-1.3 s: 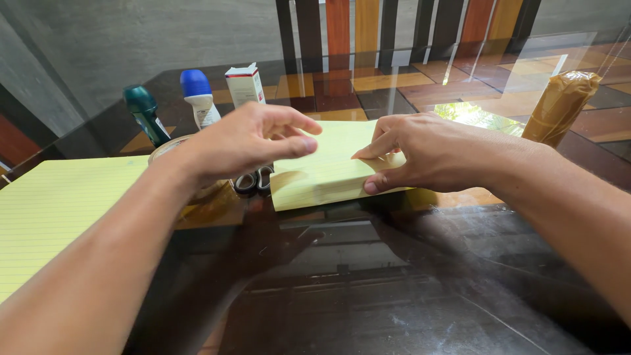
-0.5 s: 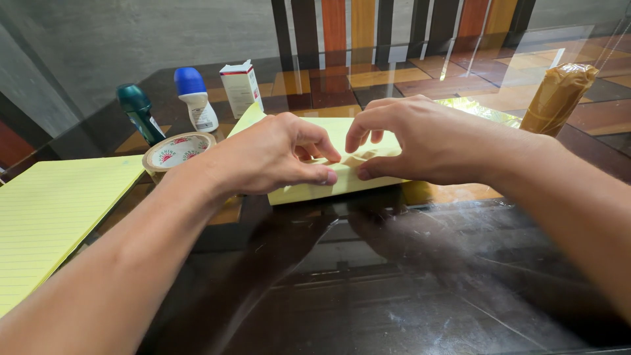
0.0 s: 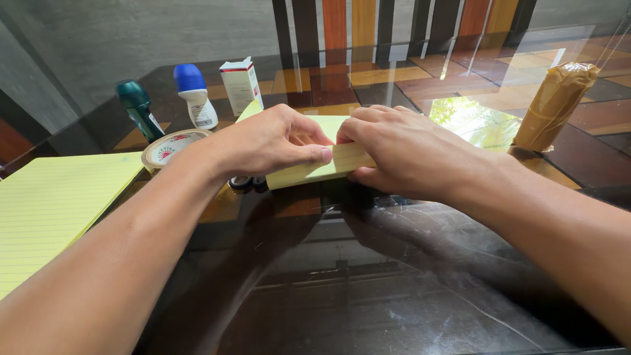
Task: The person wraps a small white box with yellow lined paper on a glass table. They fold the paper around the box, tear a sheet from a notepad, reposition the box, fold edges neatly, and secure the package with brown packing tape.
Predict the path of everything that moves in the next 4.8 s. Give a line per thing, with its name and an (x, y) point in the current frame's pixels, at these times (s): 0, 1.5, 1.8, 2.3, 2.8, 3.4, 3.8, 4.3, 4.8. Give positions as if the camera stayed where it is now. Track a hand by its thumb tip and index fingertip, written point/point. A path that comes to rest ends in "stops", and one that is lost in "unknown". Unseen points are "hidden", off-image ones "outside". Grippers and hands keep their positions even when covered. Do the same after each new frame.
box wrapped in yellow lined paper: (340, 161) (345, 155) (351, 169) (358, 176) (354, 182) (359, 181) (354, 163) (360, 175) (344, 123)
left hand: (331, 156)/(329, 155) (326, 181)/(321, 145) (328, 195)/(325, 156) (353, 209)/(352, 161) (354, 213)/(351, 162) (353, 190)/(345, 162) (346, 166)/(340, 150) (345, 198)/(343, 161) (323, 142)/(331, 110)
right hand: (356, 175)/(343, 140) (362, 179)/(380, 157) (368, 194)/(386, 167) (377, 227)/(373, 169) (359, 203)/(361, 155) (364, 198)/(370, 169) (355, 180)/(361, 145) (373, 206)/(369, 169) (359, 147)/(354, 117)

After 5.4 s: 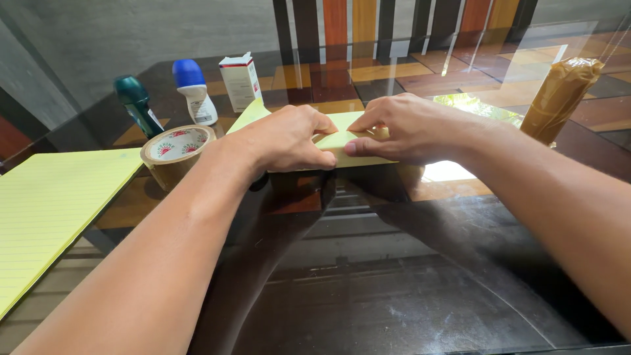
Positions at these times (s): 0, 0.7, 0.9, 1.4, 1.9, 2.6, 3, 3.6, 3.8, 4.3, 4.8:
box wrapped in yellow lined paper: (342, 144) (354, 152) (355, 154) (353, 148) (350, 139) (347, 138) (346, 140) (347, 140) (349, 140) (352, 145) (351, 145)
left hand: (334, 164)/(335, 138) (341, 164)/(344, 138) (341, 164)/(344, 138) (340, 147)/(343, 135) (336, 161)/(332, 127) (330, 159)/(332, 132) (322, 120)/(323, 112) (310, 150)/(303, 132) (338, 154)/(335, 130) (346, 160)/(341, 132) (347, 147)/(344, 132)
right hand: (342, 157)/(351, 137) (390, 78)/(373, 123) (398, 76)/(376, 119) (366, 159)/(363, 125) (358, 163)/(363, 126) (354, 159)/(366, 132) (353, 163)/(364, 134) (353, 163)/(366, 135) (353, 164)/(367, 132) (354, 151)/(362, 123) (352, 148)/(360, 123)

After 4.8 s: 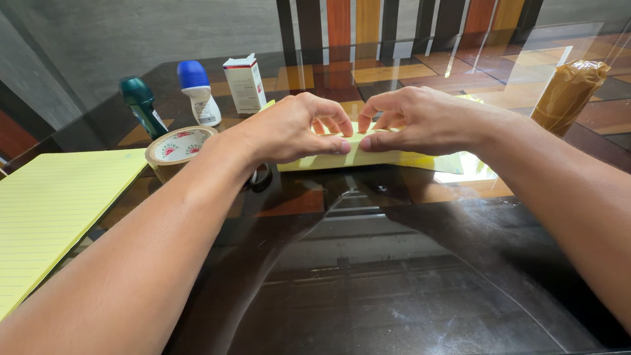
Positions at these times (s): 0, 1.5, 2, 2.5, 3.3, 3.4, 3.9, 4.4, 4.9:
box wrapped in yellow lined paper: (355, 148) (352, 149) (352, 149) (352, 152) (352, 138) (352, 138) (349, 138) (346, 138) (345, 84)
left hand: (351, 150)/(348, 135) (345, 164)/(341, 137) (345, 165)/(339, 143) (349, 153)/(339, 143) (348, 142)/(338, 131) (348, 145)/(340, 126) (338, 151)/(335, 126) (343, 152)/(336, 120) outside/(316, 46)
right hand: (356, 151)/(364, 126) (350, 176)/(358, 144) (352, 176)/(366, 150) (354, 158)/(358, 134) (360, 160)/(353, 125) (357, 159)/(351, 123) (354, 156)/(350, 122) (353, 158)/(344, 118) (352, 113)/(364, 92)

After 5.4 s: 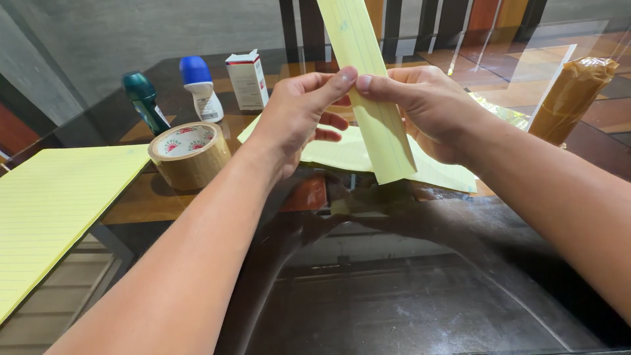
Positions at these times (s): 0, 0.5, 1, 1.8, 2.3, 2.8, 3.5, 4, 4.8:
box wrapped in yellow lined paper: (369, 87) (360, 97) (340, 101) (354, 104) (353, 104) (351, 110) (358, 124) (368, 143) (364, 145)
left hand: (352, 71)/(355, 94) (344, 78)/(364, 96) (347, 82)/(357, 105) (357, 115)/(337, 84) (358, 112)/(335, 87) (362, 116)/(335, 83) (348, 148)/(350, 115) (364, 161)/(357, 129) (362, 161)/(359, 125)
right hand: (365, 81)/(353, 93) (374, 72)/(336, 96) (351, 101)/(339, 114) (362, 97)/(355, 108) (363, 96)/(357, 107) (358, 101)/(355, 115) (437, 27)/(407, 66) (369, 151)/(377, 130) (367, 165)/(380, 127)

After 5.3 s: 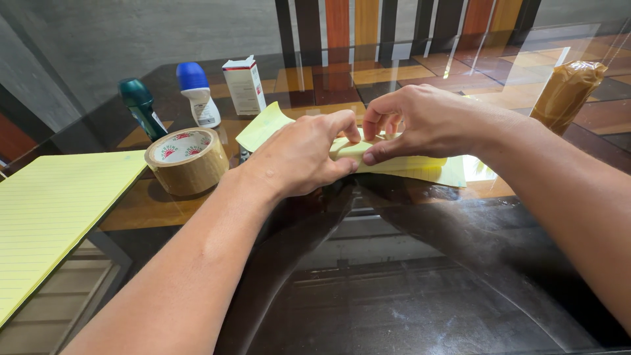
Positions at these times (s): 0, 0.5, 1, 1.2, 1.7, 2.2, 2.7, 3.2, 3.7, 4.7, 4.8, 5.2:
box wrapped in yellow lined paper: (359, 152) (356, 142) (352, 135) (355, 144) (355, 141) (353, 148) (345, 156) stops
roll of brown packing tape: (187, 161) (187, 161) (187, 161) (187, 161) (187, 161) (187, 161) (187, 161) (187, 161) (189, 152) (289, 69) (321, 68) (340, 93)
left hand: (353, 167)/(349, 138) (354, 141)/(338, 127) (339, 157)/(335, 122) (340, 154)/(335, 130) (353, 163)/(342, 117) (354, 133)/(338, 120) (291, 82)/(282, 80) (213, 147)/(205, 142) (204, 161)/(198, 159) (222, 65)/(262, 61) (260, 46)/(298, 57) (312, 39)/(330, 59)
right hand: (365, 168)/(379, 139) (366, 162)/(357, 122) (365, 153)/(367, 118) (360, 161)/(370, 128) (358, 170)/(355, 111) (357, 149)/(360, 106) (364, 97)/(372, 88) (323, 126)/(334, 119) (249, 131)/(256, 119) (332, 83)/(311, 47) (357, 65)/(340, 29) (351, 102)/(349, 38)

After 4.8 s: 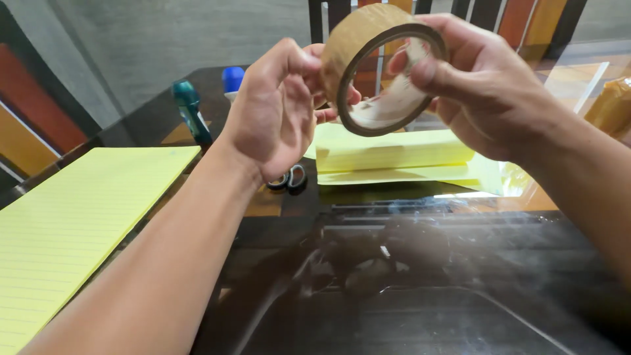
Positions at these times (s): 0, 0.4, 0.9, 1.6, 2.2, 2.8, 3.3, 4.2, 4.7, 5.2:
roll of brown packing tape: (383, 70) (393, 95) (368, 108) (361, 99) (357, 99) (369, 112) (371, 110) (364, 112) (362, 116) (371, 122)
left hand: (323, 47)/(355, 59) (367, 42)/(381, 62) (339, 45)/(363, 75) (320, 40)/(343, 75) (345, 40)/(330, 96) (374, 66)/(348, 108) (368, 63)/(344, 109) (359, 60)/(336, 110) (348, 56)/(350, 102) (368, 72)/(340, 113)
right hand: (415, 68)/(393, 34) (403, 104)/(400, 43) (386, 128)/(384, 70) (386, 121)/(390, 60) (387, 110)/(385, 57) (390, 122)/(376, 92) (401, 117)/(372, 87) (391, 128)/(368, 87) (393, 107)/(368, 87) (395, 103)/(378, 110)

